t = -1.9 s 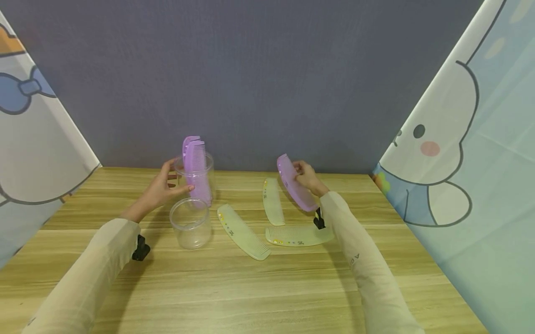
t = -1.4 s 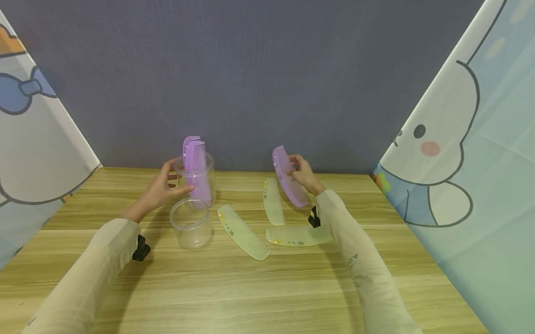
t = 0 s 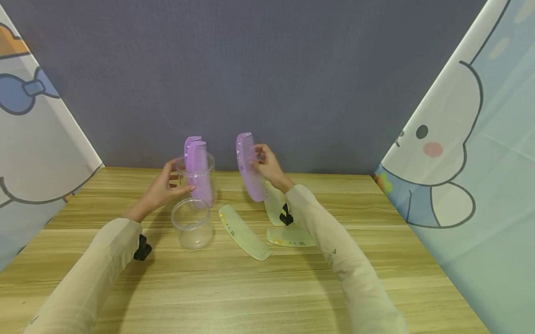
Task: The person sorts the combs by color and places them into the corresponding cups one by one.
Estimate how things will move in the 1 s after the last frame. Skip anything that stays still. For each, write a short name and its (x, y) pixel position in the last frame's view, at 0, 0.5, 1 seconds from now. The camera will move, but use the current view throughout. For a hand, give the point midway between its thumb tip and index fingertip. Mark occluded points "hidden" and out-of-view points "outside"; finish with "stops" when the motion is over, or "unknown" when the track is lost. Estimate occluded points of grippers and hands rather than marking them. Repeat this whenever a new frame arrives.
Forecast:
purple comb: (250, 167) (236, 156) (230, 139)
right hand: (250, 155) (237, 144) (232, 127)

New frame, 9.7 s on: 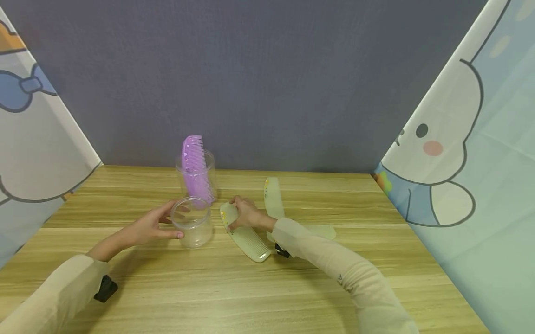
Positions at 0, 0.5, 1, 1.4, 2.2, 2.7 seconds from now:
pale green comb: (242, 235) (240, 234) (239, 232) (237, 219) (227, 186) (217, 164)
right hand: (225, 218) (226, 212) (228, 207) (228, 194) (226, 160) (222, 140)

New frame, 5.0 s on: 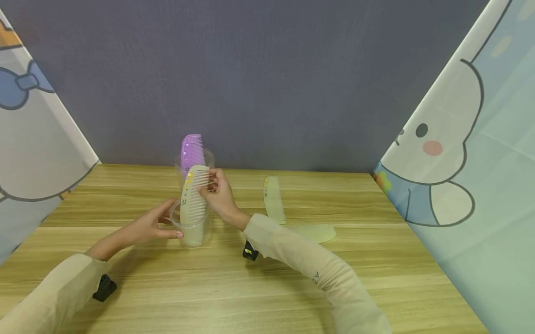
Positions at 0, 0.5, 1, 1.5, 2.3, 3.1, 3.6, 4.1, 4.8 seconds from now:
right hand: (196, 182) (199, 182) (216, 183) (243, 184) (271, 179) (268, 190) stops

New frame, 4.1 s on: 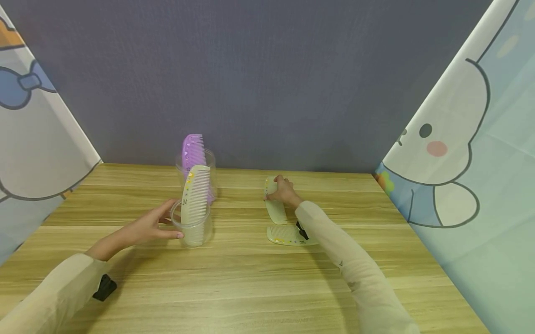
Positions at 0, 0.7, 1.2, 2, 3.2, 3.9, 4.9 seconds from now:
pale green comb: (274, 201) (274, 201) (273, 201) (272, 198) (266, 187) (252, 177) (226, 166)
right hand: (268, 190) (270, 188) (275, 185) (275, 182) (268, 167) (258, 161) (233, 148)

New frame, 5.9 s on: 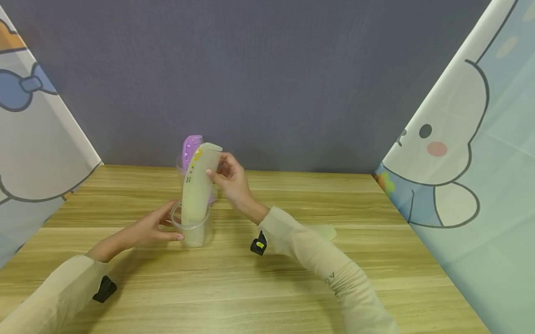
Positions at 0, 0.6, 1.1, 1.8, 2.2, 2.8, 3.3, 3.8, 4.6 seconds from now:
pale green comb: (198, 183) (195, 200) (195, 205) stops
right hand: (204, 165) (198, 181) (199, 187) (204, 183) (206, 184) (228, 187) (255, 194) (279, 207) (291, 235)

